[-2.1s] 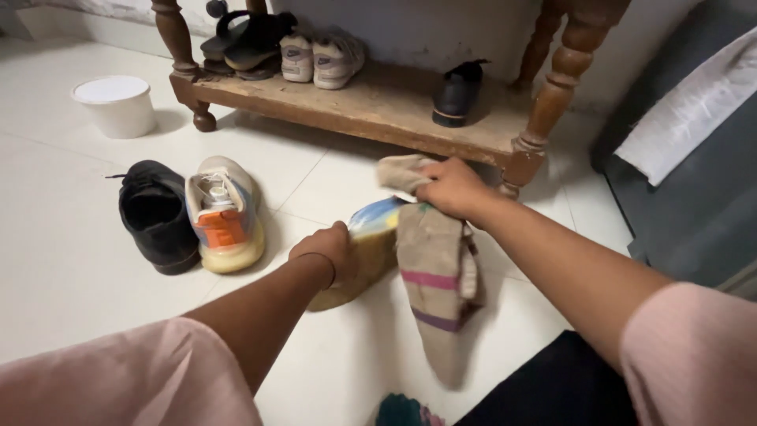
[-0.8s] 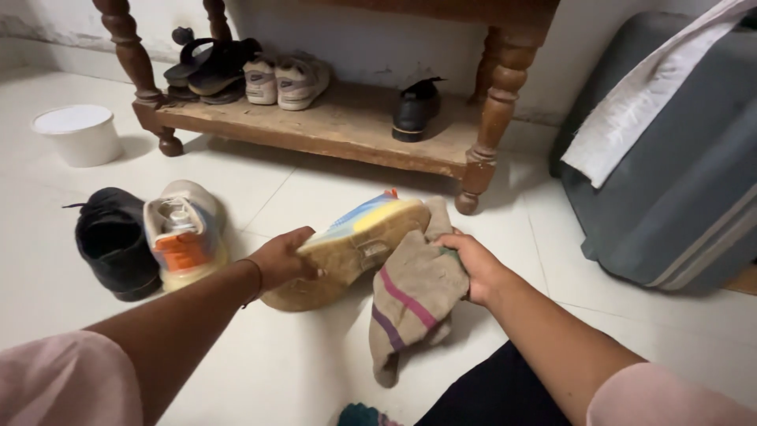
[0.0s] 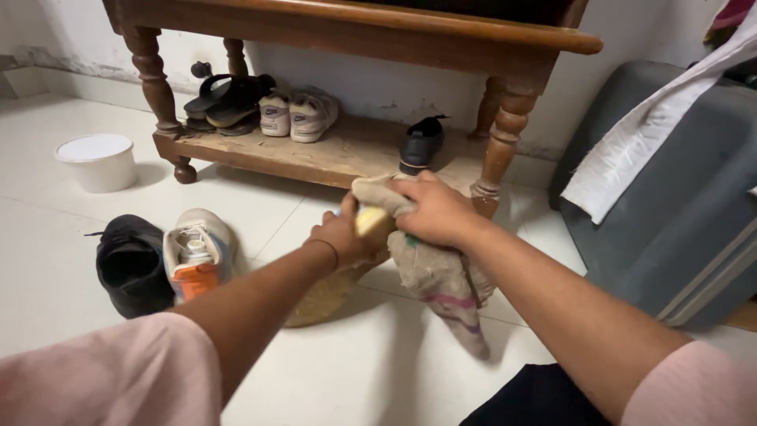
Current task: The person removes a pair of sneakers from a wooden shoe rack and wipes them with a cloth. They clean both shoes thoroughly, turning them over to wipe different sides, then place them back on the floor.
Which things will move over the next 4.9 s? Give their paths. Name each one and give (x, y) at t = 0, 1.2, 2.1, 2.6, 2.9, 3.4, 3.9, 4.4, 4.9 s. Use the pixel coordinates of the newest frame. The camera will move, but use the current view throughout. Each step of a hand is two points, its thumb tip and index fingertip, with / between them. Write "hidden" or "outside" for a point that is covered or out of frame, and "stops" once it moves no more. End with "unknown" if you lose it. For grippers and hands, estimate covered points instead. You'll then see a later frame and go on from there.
white, blue and orange sneaker: (358, 254) (350, 235) (325, 293) (314, 302) (332, 286) (336, 292) (337, 285) (344, 293) (342, 308)
beige striped cloth: (433, 266) (410, 277) (387, 306) (358, 329) (388, 316) (405, 330) (398, 317) (414, 293) (398, 353)
left hand: (379, 260)/(351, 188) (322, 196)/(342, 216) (293, 277)/(290, 295) (292, 283)/(280, 297) (297, 280)/(291, 289) (295, 294)/(281, 264) (311, 260)/(310, 267) (337, 261)/(330, 276) (359, 269)/(337, 291)
right hand: (397, 221)/(380, 184) (393, 238)/(390, 212) (373, 279)/(361, 254) (326, 306)/(304, 279) (374, 277)/(368, 258) (402, 292)/(403, 271) (400, 286)/(401, 265) (402, 232)/(400, 210) (379, 318)/(375, 288)

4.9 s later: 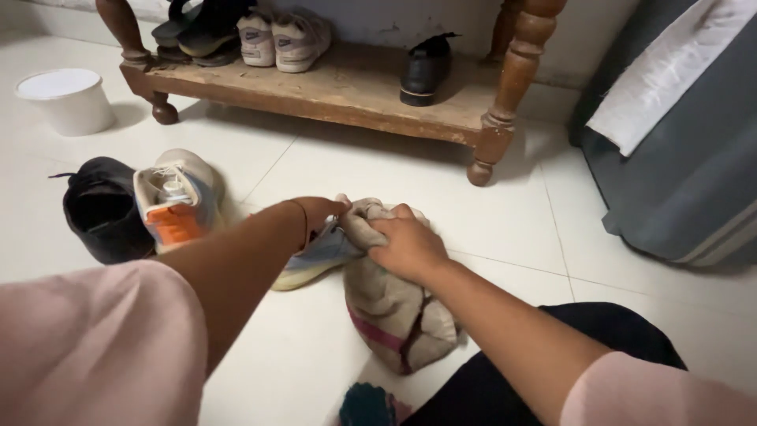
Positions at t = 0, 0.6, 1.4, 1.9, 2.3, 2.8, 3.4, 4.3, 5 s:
white, blue and orange sneaker: (335, 245) (321, 247) (317, 248) (342, 235) (328, 246) (340, 237) stops
beige striped cloth: (394, 290) (397, 284) (391, 291) (429, 274) (404, 286) (431, 261) (427, 277) (400, 254) (426, 253)
left hand: (351, 203)/(329, 227) (333, 212)/(342, 224) (322, 214)/(328, 223) (337, 216)/(330, 224) (324, 223)/(328, 233) (311, 242)/(330, 224) (329, 214)/(323, 216) (332, 209)/(335, 224) (336, 216)/(340, 231)
right hand: (372, 254)/(368, 222) (377, 243)/(361, 221) (359, 262)/(350, 230) (432, 221)/(431, 199) (381, 253)/(365, 229) (436, 204)/(443, 175) (443, 227)/(442, 221) (375, 213)/(359, 164) (399, 204)/(366, 166)

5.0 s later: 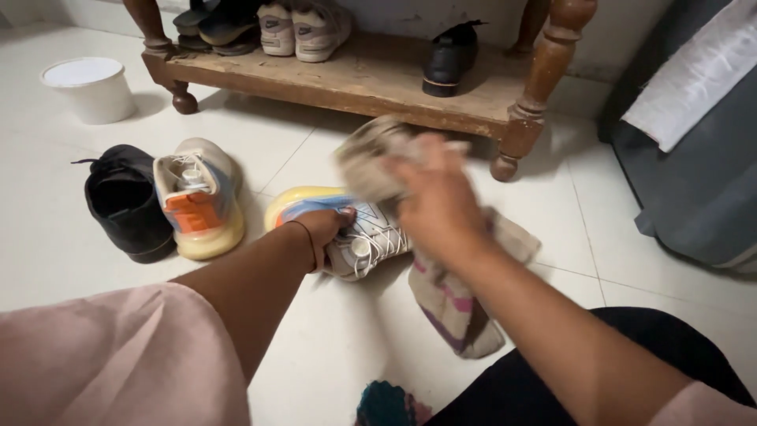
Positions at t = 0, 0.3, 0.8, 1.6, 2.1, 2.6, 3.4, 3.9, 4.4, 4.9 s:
white, blue and orange sneaker: (357, 231) (354, 233) (361, 228) (360, 230) (357, 235) (358, 207) (363, 230) (362, 251) (381, 235) (360, 250)
beige striped cloth: (447, 254) (436, 268) (454, 254) (459, 278) (437, 273) (439, 280) (434, 252) (418, 282) (440, 273) (423, 277)
left hand: (353, 214)/(356, 230) (351, 219)/(360, 229) (355, 217)/(355, 233) (350, 222)/(345, 240) (351, 223)/(352, 237) (359, 180)/(292, 175) (364, 230)/(385, 199) (371, 252)/(369, 217) (370, 245)/(372, 214) (388, 243)/(376, 218)
right hand: (420, 204)/(387, 164) (422, 236)/(394, 194) (446, 200)/(441, 162) (455, 223)/(459, 221) (404, 234)/(404, 181) (427, 228)/(416, 233) (451, 187)/(465, 159) (404, 232)/(401, 200) (440, 213)/(450, 192) (407, 231)/(401, 205)

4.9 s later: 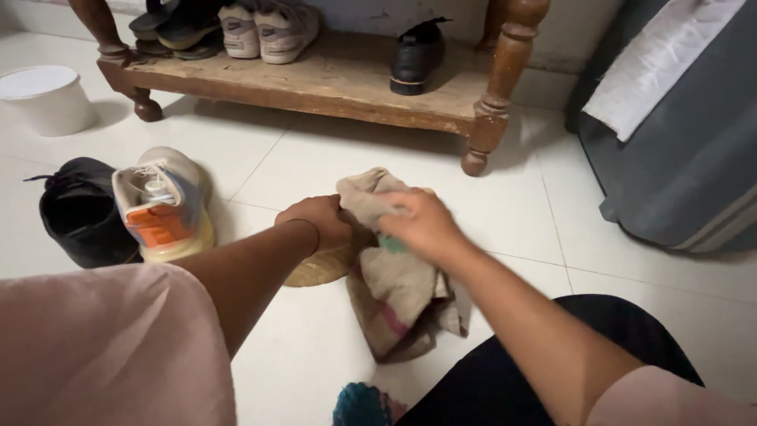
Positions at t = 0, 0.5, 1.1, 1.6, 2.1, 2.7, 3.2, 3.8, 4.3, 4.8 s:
white, blue and orange sneaker: (337, 246) (353, 232) (337, 243) (323, 240) (321, 248) (331, 241) (333, 240) (329, 245) (333, 230) (324, 220)
beige striped cloth: (400, 270) (407, 261) (403, 260) (395, 278) (390, 273) (401, 260) (415, 279) (407, 283) (401, 252) (369, 277)
left hand: (364, 238)/(352, 214) (344, 227)/(347, 204) (337, 231)/(337, 223) (314, 228)/(314, 227) (321, 232)/(321, 233) (319, 239)/(317, 241) (316, 239)/(315, 239) (319, 237)/(317, 237) (306, 219)/(303, 237) (295, 222)/(287, 233)
right hand: (381, 225)/(376, 200) (402, 230)/(440, 171) (407, 213)/(423, 160) (400, 254)/(367, 219) (379, 246)/(361, 210) (395, 221)/(388, 183) (407, 240)/(403, 224) (403, 261)/(374, 250) (388, 207)/(385, 170) (362, 280)/(327, 267)

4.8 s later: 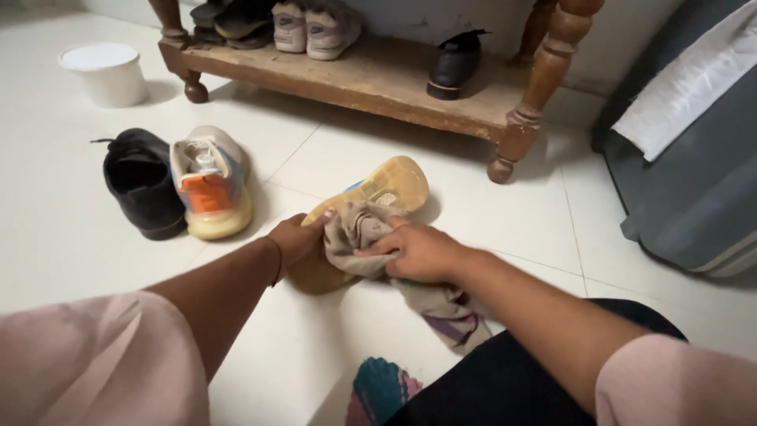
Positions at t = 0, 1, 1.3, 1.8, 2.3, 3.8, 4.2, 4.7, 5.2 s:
white, blue and orange sneaker: (355, 213) (344, 211) (351, 199) (346, 190) (351, 187) (360, 220) (365, 223) (363, 209) (370, 166)
beige striped cloth: (402, 270) (410, 266) (443, 251) (476, 225) stops
left hand: (328, 211)/(317, 222) (327, 203)/(352, 229) (336, 201)/(317, 193) (319, 192)/(312, 162) (302, 193)/(307, 147) (354, 223)/(361, 190) (356, 232)/(350, 182) (325, 213)/(328, 199) (310, 223)/(316, 228)
right hand: (391, 273)/(358, 257) (397, 260)/(372, 239) (443, 216)/(453, 193) (382, 225)/(402, 145) (362, 242)/(396, 187) (439, 221)/(468, 175) (368, 222)/(386, 190) (395, 181)/(392, 212) (371, 194)/(387, 131)

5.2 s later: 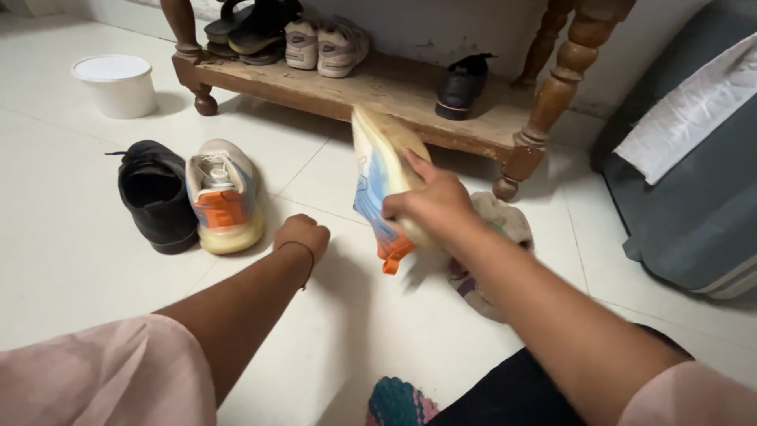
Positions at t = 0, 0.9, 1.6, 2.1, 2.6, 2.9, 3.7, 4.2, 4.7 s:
white, blue and orange sneaker: (386, 183) (366, 192) (371, 245) (396, 245) (389, 227) (389, 237) (378, 236) (390, 200) (404, 241)
white, blue and orange sneaker: (225, 196) (225, 196) (225, 196) (225, 196) (225, 196) (236, 205) (297, 236) (330, 227) (326, 237)
left hand: (321, 237)/(325, 242) (319, 299)/(306, 275) (320, 300)/(306, 274) (319, 300)/(310, 275) (265, 212)/(262, 175) (260, 208)/(255, 197) (345, 256)/(327, 240) (354, 252)/(350, 251) (361, 267)/(346, 255)
right hand: (387, 212)/(402, 150) (375, 233)/(378, 164) (377, 269)/(378, 215) (443, 219)/(438, 220) (372, 269)/(387, 237) (373, 277)/(388, 256) (371, 274)/(381, 261) (382, 234)/(384, 226) (383, 265)/(396, 252)

